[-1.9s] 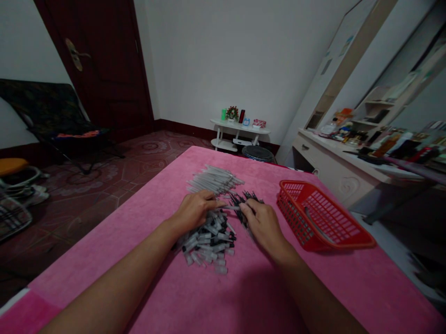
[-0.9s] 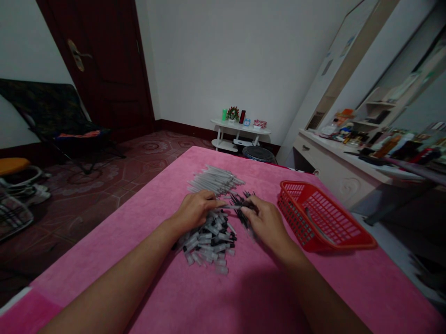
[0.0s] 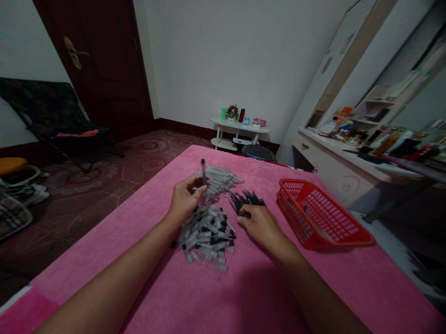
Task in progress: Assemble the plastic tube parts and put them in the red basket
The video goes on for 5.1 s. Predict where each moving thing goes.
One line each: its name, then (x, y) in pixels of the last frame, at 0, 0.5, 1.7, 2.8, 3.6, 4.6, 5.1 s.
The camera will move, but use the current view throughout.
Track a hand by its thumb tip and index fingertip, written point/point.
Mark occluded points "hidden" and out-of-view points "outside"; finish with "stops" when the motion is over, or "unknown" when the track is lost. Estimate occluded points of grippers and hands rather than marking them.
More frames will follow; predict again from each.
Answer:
translucent plastic pen tube: (204, 178) (190, 180) (197, 184) (201, 188) (212, 198) (253, 186) (316, 200)
small translucent cap: hidden hidden (232, 217) (235, 205) (236, 204) hidden hidden
left hand: (208, 188)/(207, 181) (202, 184)/(198, 181) (212, 189)/(207, 187) (217, 192)/(211, 190) (228, 199)/(217, 199) (223, 192)/(222, 188) (197, 188)/(196, 187)
right hand: (239, 217)/(240, 220) (234, 224)/(235, 224) (237, 222)/(230, 221) (236, 205)/(241, 205) (240, 207)/(236, 205) (276, 191)/(271, 190) (327, 199)/(329, 200)

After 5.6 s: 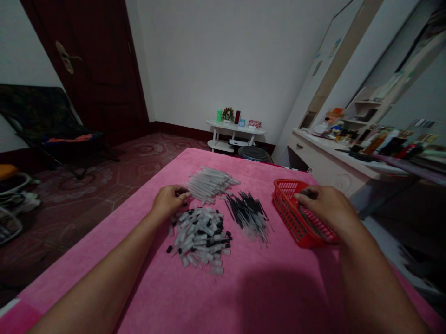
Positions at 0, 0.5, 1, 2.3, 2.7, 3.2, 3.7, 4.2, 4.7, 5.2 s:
translucent plastic pen tube: hidden hidden (196, 196) (203, 199) (202, 200) (209, 204) (191, 181) (207, 204) (212, 206) (215, 208)
thin black ink refill: hidden hidden hidden (239, 208) (238, 207) (229, 209) hidden hidden hidden hidden
black-tipped plastic cap: hidden hidden hidden hidden hidden hidden (228, 225) (232, 217) (236, 212) (235, 213)
left hand: (191, 194)/(189, 194) (193, 198)/(194, 200) (192, 198)/(196, 193) (191, 198)/(200, 195) (191, 198)/(201, 195) (201, 203)/(211, 201) (190, 186)/(193, 182) (200, 202)/(209, 199) (203, 204)/(211, 201) (203, 204)/(213, 202)
right hand: (297, 195)/(300, 199) (258, 207)/(263, 212) (255, 207)/(257, 210) (250, 213)/(246, 211) (248, 214)/(244, 212) (241, 211)/(237, 209) (229, 229)/(226, 228) (231, 221)/(226, 216) (235, 210)/(233, 207) (234, 211)/(231, 208)

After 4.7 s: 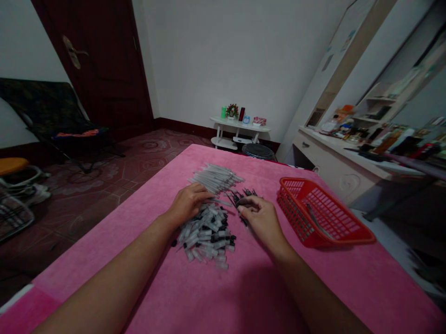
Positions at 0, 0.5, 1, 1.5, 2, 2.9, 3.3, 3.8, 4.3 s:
right hand: (240, 207)/(238, 204) (239, 208)/(236, 205) (238, 209)/(235, 206) (241, 207)/(239, 208) (243, 201)/(244, 214) (242, 202)/(244, 214) (240, 204)/(242, 208) (242, 203)/(245, 218) (242, 200)/(242, 220)

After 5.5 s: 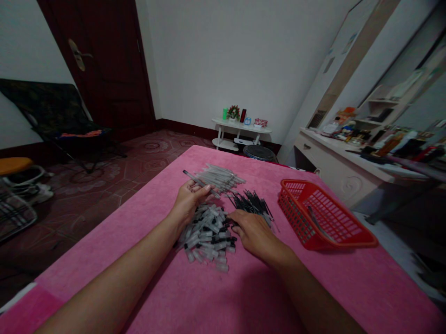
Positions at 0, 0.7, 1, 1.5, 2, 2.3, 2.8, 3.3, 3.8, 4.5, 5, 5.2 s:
translucent plastic pen tube: (198, 181) (197, 181) (200, 183) (206, 188) (208, 190) (212, 194) (213, 198) (216, 195) (224, 197) (311, 200) hidden hidden
small translucent cap: hidden (226, 230) (234, 211) (236, 207) (237, 205) (236, 206) (236, 206) hidden hidden hidden hidden hidden
left hand: (213, 187)/(206, 182) (213, 187)/(207, 183) (216, 188)/(207, 183) (222, 191)/(213, 189) (223, 192)/(214, 193) (226, 195)/(215, 196) (229, 199)/(218, 200) (230, 198)/(219, 197) (228, 195)/(222, 196) (198, 185)/(195, 183) (196, 199)/(201, 196) (196, 196)/(200, 195)
right hand: (236, 228)/(227, 223) (228, 234)/(218, 224) (232, 212)/(231, 207) (235, 207)/(241, 205) (237, 205)/(242, 203) (237, 208)/(237, 205) (237, 207)/(240, 209) (241, 205)/(243, 206) (243, 205)/(245, 208) (323, 201)/(324, 201) (288, 198)/(286, 199) (256, 216)/(255, 215)

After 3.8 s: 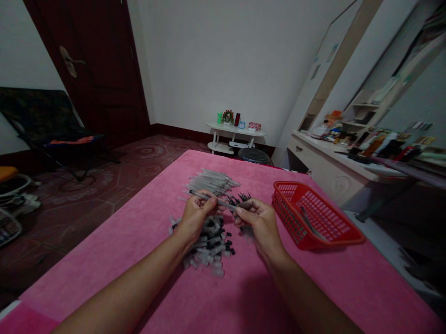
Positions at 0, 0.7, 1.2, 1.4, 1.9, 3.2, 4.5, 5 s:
translucent plastic pen tube: (217, 201) (302, 200) hidden hidden hidden hidden hidden hidden
translucent plastic pen tube: hidden hidden hidden (199, 201) (200, 197) (202, 198) (202, 200) (213, 207)
thin black ink refill: hidden hidden hidden hidden (241, 213) (234, 206) hidden hidden
black-tipped plastic cap: hidden hidden hidden hidden hidden hidden (230, 230) (234, 216)
left hand: (221, 199)/(215, 201) (192, 190)/(189, 188) (190, 204)/(195, 201) (191, 201)/(195, 200) (192, 198)/(198, 197) (192, 199)/(200, 197) (196, 201)/(205, 198) (201, 205)/(214, 203)
right hand: (236, 209)/(239, 211) (313, 202)/(314, 202) (279, 200)/(278, 201) (250, 219)/(250, 218) (246, 221)/(246, 224) (251, 212)/(246, 210) (233, 233)/(229, 233) (231, 215)/(231, 212)

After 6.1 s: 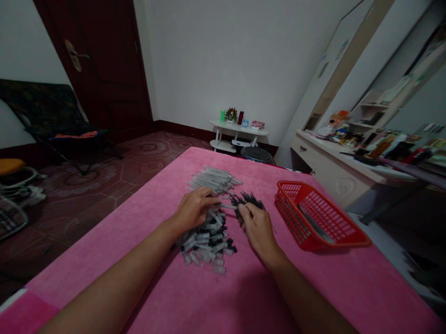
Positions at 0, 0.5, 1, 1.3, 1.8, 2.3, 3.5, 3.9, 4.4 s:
translucent plastic pen tube: (222, 206) (222, 206) (222, 208) (222, 208) (221, 207) (199, 182) (210, 196) (212, 199) (213, 199)
small translucent cap: hidden hidden hidden hidden hidden (222, 224) (235, 207) (236, 208) (235, 213)
left hand: (211, 205)/(223, 204) (208, 207)/(223, 205) (207, 208)/(223, 206) (207, 207)/(223, 206) (206, 203)/(219, 202) (208, 187)/(204, 183) (217, 194)/(215, 195) (221, 198)/(215, 197) (222, 203)/(217, 200)
right hand: (240, 207)/(239, 217) (237, 210)/(236, 215) (238, 208)/(240, 223) (238, 209)/(239, 223) (237, 206)/(234, 222) (221, 226)/(223, 226) (237, 209)/(236, 207) (241, 211)/(237, 213) (237, 213)/(242, 224)

